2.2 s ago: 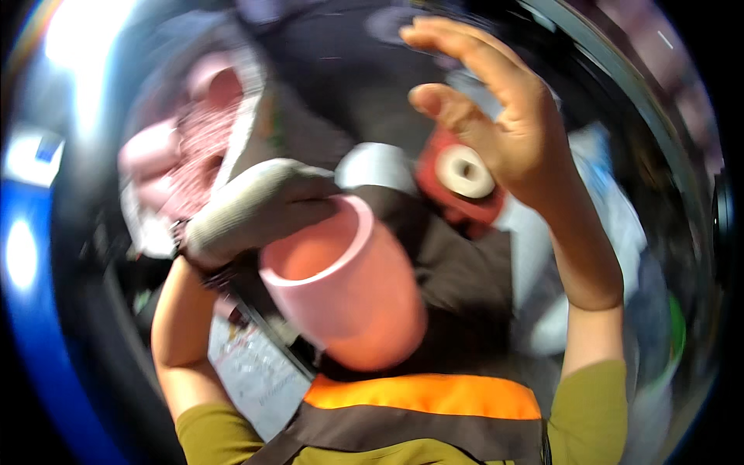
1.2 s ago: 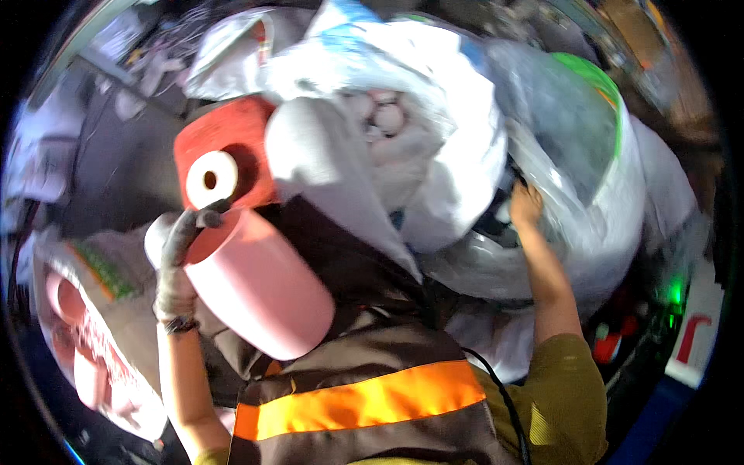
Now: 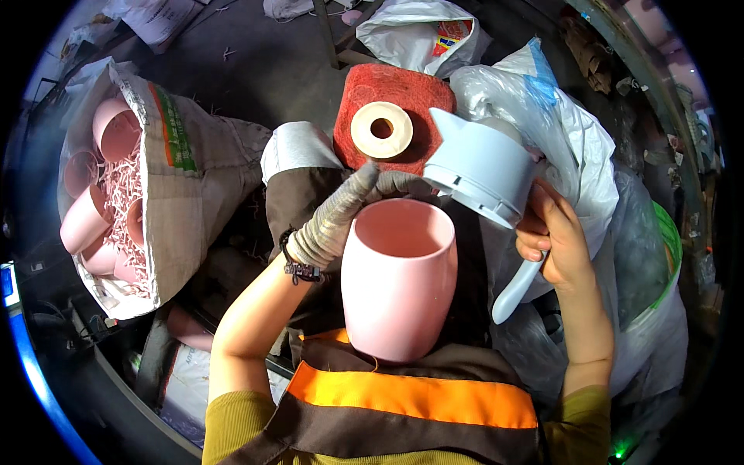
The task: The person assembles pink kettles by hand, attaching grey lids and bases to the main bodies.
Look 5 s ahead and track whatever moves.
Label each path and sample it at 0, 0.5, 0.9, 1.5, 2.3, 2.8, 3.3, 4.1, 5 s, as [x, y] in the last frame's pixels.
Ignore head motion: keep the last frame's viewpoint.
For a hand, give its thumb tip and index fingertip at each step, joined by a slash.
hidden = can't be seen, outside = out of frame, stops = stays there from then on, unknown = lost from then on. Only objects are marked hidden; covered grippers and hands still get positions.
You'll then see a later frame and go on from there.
pink kettle body: [398, 279] [396, 269] [396, 277] [396, 283] [400, 305] [407, 293] [395, 111] [408, 128] [437, 254]
grey kettle top with spout and handle: [484, 172] [443, 147] [405, 180] [401, 190] [408, 214] [437, 210] [444, 60] [466, 83] [400, 177]
cream cylindrical block with a hole: [381, 130] [381, 130] [381, 130] [381, 130] [381, 130] [387, 127] [273, 74] [437, 38] [393, 56]
left hand: [366, 156]/[423, 188] [380, 192]/[392, 203] [329, 156]/[395, 162] [332, 168]/[388, 168] [393, 237]/[411, 193] [398, 134]/[383, 93] [296, 75]/[263, 44] [458, 76]/[449, 10] [414, 68]/[413, 32]
right hand: [539, 186]/[513, 175] [504, 156]/[478, 152] [455, 166]/[441, 161] [443, 171]/[427, 160] [444, 252]/[416, 180] [473, 267]/[446, 190] [467, 118]/[479, 32] [476, 139]/[492, 92] [470, 236]/[485, 208]

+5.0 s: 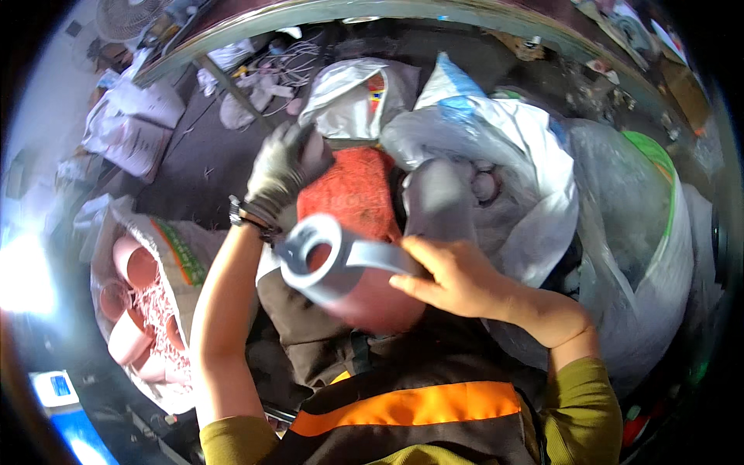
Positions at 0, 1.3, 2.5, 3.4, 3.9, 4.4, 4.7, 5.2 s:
pink kettle body: [374, 302] [390, 292] [337, 307] [331, 350] [272, 261] outside hidden hidden
grey kettle top with spout and handle: [325, 258] [389, 246] [384, 261] [329, 294] [290, 199] outside hidden hidden
pink kettle lid: hidden [413, 211] [396, 234] [357, 264] [261, 158] hidden hidden hidden
cream cylindrical block with a hole: [312, 153] [330, 222] stops
pink kettle body: hidden hidden [258, 439] [258, 439] [258, 439] [258, 439] [266, 453] [227, 427]
left hand: [328, 158]/[316, 128] [380, 270]/[367, 265] [407, 326]/[397, 301] [335, 329]/[343, 315] [359, 274]/[340, 231] [319, 309]/[305, 288] [255, 414]/[244, 413] [216, 421]/[202, 403]
right hand: [395, 280]/[405, 253] [437, 245]/[453, 184] [390, 242]/[384, 208] [400, 353]/[354, 309] [359, 302]/[359, 233] outside unknown

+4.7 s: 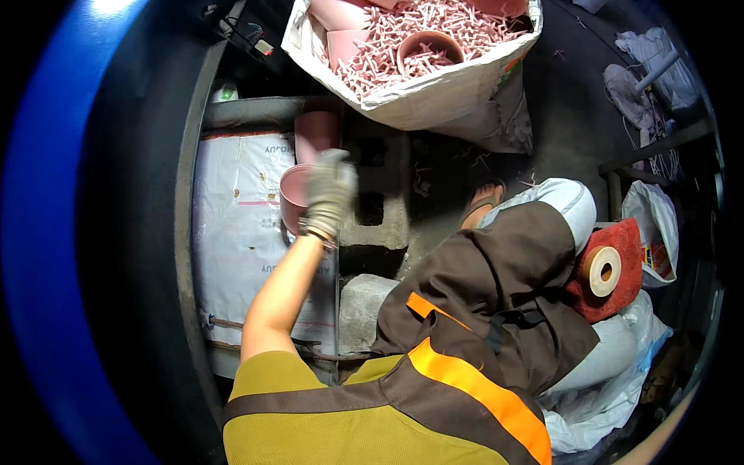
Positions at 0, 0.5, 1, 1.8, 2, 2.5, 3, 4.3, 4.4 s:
pink kettle body: [298, 200] [422, 205] [630, 299] [592, 343] [577, 323] [586, 378] [583, 358] [571, 339] [570, 339]
grey kettle top with spout and handle: hidden hidden hidden hidden hidden hidden outside [602, 299] [604, 296]
left hand: [348, 167]/[345, 151] [381, 152]/[409, 123] [589, 162]/[568, 173] [594, 249]/[565, 250] [595, 223]/[585, 232] [601, 312]/[612, 307] [598, 298]/[601, 294] [604, 240]/[603, 269] [604, 239]/[603, 266]

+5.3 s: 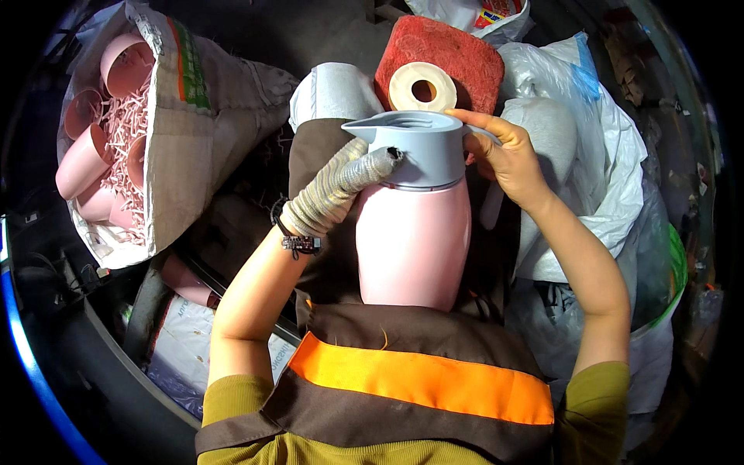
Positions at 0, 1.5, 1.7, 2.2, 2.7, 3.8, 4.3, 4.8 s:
cream cylindrical block with a hole: [422, 91] [422, 91] [422, 91] [422, 91] [427, 92] hidden outside outside
pink kettle body: [413, 246] [412, 245] [411, 247] [418, 261] [442, 249] [457, 74] [458, 80] [460, 74]
grey kettle top with spout and handle: [416, 149] [424, 152] [424, 156] [436, 174] [501, 170] [492, 11] [489, 21] [494, 12]
left hand: [392, 155]/[420, 137] [395, 155]/[420, 144] [420, 173]/[429, 149] [434, 200]/[440, 164] [418, 65]/[429, 58] unknown
right hand: [469, 136]/[450, 115] [467, 141]/[448, 122] [464, 146]/[446, 126] [475, 236]/[446, 161] [524, 243]/[522, 169] [525, 73]/[552, 10] [542, 61]/[544, 24] [539, 54]/[548, 21]

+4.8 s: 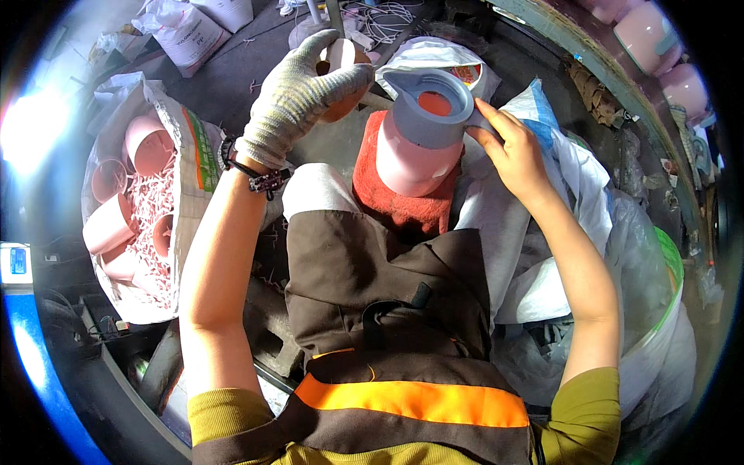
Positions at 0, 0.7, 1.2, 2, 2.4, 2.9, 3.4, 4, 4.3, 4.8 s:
cream cylindrical block with a hole: [342, 77] [353, 85] [358, 90] [395, 147] [395, 147] [395, 147] [395, 147] [395, 147] [395, 147] [393, 133]
pink kettle body: [416, 163] [417, 165] [419, 145] [408, 263] [412, 295] [414, 296] [410, 309] [409, 327] [411, 318] [452, 242]
grey kettle top with spout and handle: [431, 107] [431, 111] [531, 90] [450, 320] [440, 200] [431, 212] [423, 227] [426, 252] [429, 248] [521, 177]
left hand: [368, 76]/[333, 41] [474, 23]/outside [373, 103]/[347, 66] [424, 186]/[449, 184] [366, 183]/[424, 206] [370, 185]/[419, 200] [398, 236]/[424, 221] [412, 267]/[431, 243] [376, 198]/[406, 202] [404, 151]/[387, 111]
right hand: [472, 133]/[476, 100] [472, 136]/[474, 104] [549, 130]/[533, 128] [494, 303]/[472, 263] [484, 197]/[476, 214] [469, 203]/[464, 213] [456, 224]/[454, 222] [459, 299]/[437, 234] [461, 296]/[447, 240] [527, 249]/[535, 169]

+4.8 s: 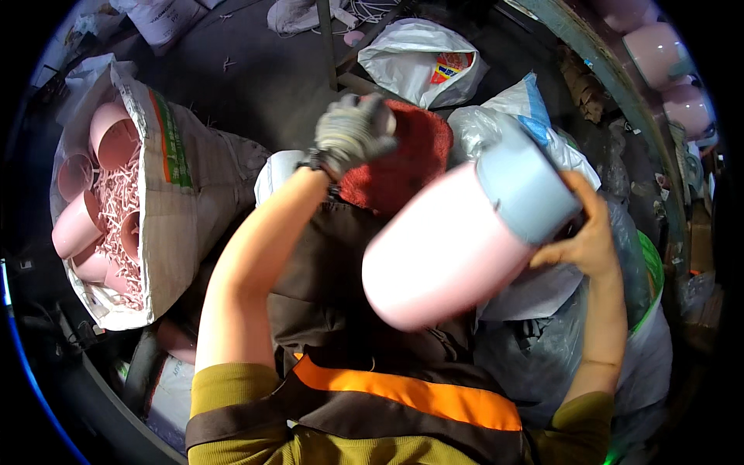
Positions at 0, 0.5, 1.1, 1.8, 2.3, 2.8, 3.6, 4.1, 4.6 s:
cream cylindrical block with a hole: [379, 121] [457, 59] [494, 34] [496, 77] [399, 88] [382, 144] stops
pink kettle body: [444, 251] [405, 175] [409, 170] [408, 175] [435, 262] [420, 261] [407, 291] [363, 313] [369, 272]
grey kettle top with spout and handle: [525, 188] [447, 144] [424, 122] [425, 137] [490, 199] [434, 203] [451, 229] [417, 291] [442, 247]
pink kettle lid: hidden hidden hidden hidden hidden hidden [508, 200] [455, 295] [465, 218]
left hand: [391, 142]/[374, 97] [468, 101]/[466, 12] [509, 79]/[503, 3] [494, 107]/[510, 36] [411, 97]/[401, 57] [422, 250]/[428, 191] [418, 258]/[407, 241] [399, 293]/[404, 268] [432, 315]/[420, 282]
right hand: [525, 266]/[541, 181] [451, 175]/[464, 101] [476, 165]/[493, 150] [474, 166]/[485, 148] [506, 279]/[475, 267] [513, 209]/[503, 209] [511, 238]/[540, 203] [439, 334]/[424, 294] [443, 224]/[448, 183]

